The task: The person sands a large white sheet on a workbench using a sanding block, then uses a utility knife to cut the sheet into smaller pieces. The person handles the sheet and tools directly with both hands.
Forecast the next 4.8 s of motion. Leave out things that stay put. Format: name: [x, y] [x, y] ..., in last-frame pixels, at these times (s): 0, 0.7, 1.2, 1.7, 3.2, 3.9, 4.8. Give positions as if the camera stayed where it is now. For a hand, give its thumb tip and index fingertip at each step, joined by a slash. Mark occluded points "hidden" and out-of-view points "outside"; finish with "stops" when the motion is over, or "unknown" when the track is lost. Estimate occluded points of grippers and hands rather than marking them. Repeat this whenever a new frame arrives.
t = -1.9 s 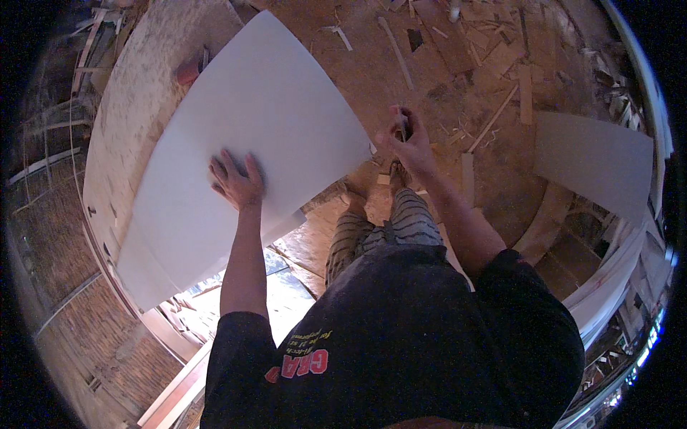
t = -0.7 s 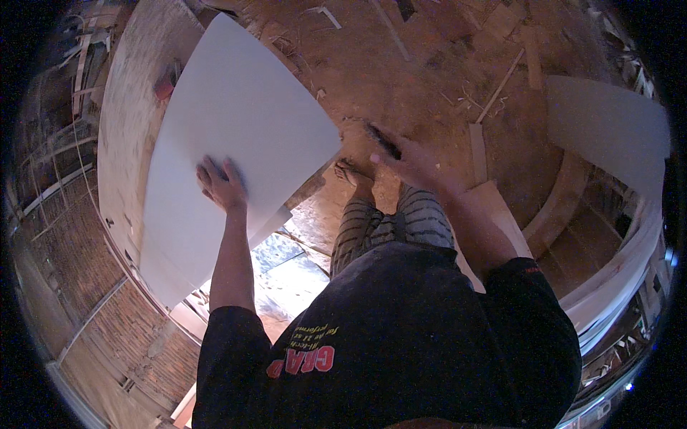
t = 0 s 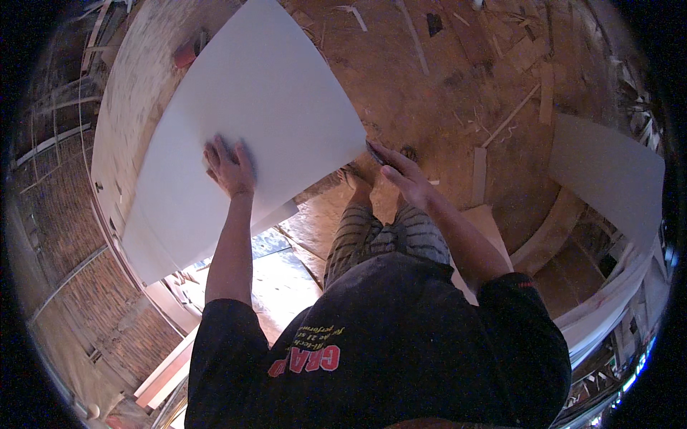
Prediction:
flat dark metal cutting blade: [377, 154] [377, 148] [372, 141] [355, 112] outside [412, 131] [410, 139]
right hand: [382, 169]/[373, 143] [378, 159]/[376, 141] [375, 153]/[373, 141] [354, 119]/[357, 119] outside [392, 136]/[399, 124] [395, 132]/[399, 128]

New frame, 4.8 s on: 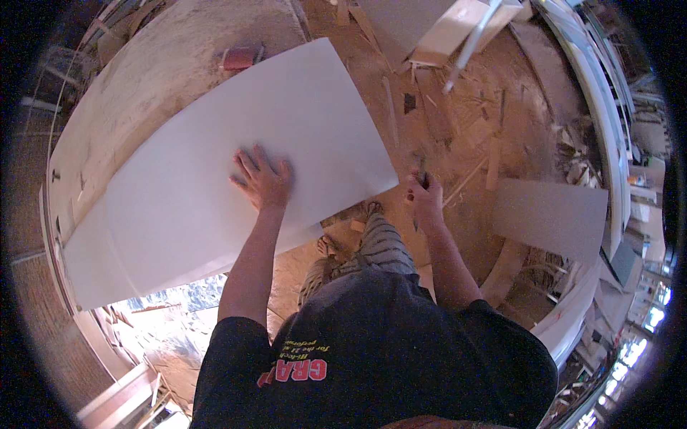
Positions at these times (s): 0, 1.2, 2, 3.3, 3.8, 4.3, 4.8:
large white laminated sheet: [249, 166] [235, 182] [244, 192] [228, 219] [228, 210] [208, 251] [191, 285]
flat dark metal cutting blade: [421, 182] [336, 50] [349, 64] [364, 110] [346, 87] [331, 188] [324, 295]
left hand: [281, 160]/[253, 146] [309, 239]/[314, 246] [337, 232]/[341, 227] [315, 288]/[321, 280] [322, 269]/[327, 263] [265, 336]/[267, 332] [252, 395]/[254, 394]
right hand: [411, 176]/[412, 174] [322, 57]/[326, 53] [330, 67]/[336, 65] [347, 107]/[350, 103] [333, 88]/[336, 87] [315, 195]/[317, 187] [300, 290]/[306, 293]

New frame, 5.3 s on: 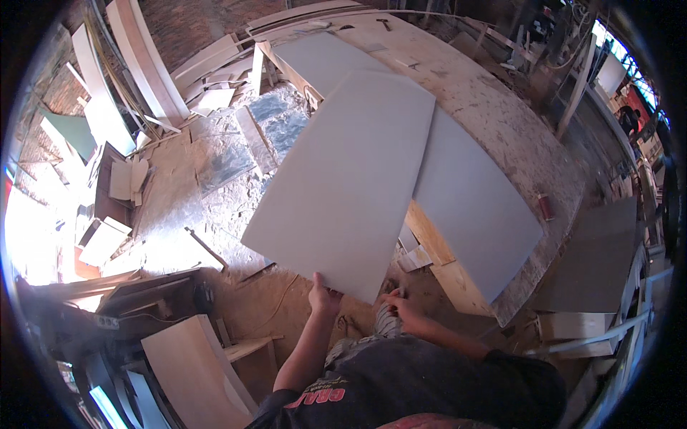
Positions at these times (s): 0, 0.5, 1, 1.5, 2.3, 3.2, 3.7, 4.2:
large white laminated sheet: [343, 182] [321, 170] [336, 142] [410, 154] [456, 189] [414, 151] [396, 140] [396, 140]
flat dark metal cutting blade: [393, 302] [429, 177] [404, 154] [446, 243] [434, 289] [294, 200] [319, 148] [330, 147]
left hand: [312, 273]/[326, 272] [246, 270]/[258, 271] [220, 249]/[227, 258] [268, 137]/[269, 150] [370, 103]/[364, 89] [384, 143]/[405, 135] stops
right hand: [388, 293]/[389, 295] [419, 167]/[424, 173] [394, 147]/[402, 148] [442, 228]/[448, 238] [440, 277]/[439, 282] [314, 203]/[312, 208] [329, 140]/[329, 146] [339, 142]/[339, 151]

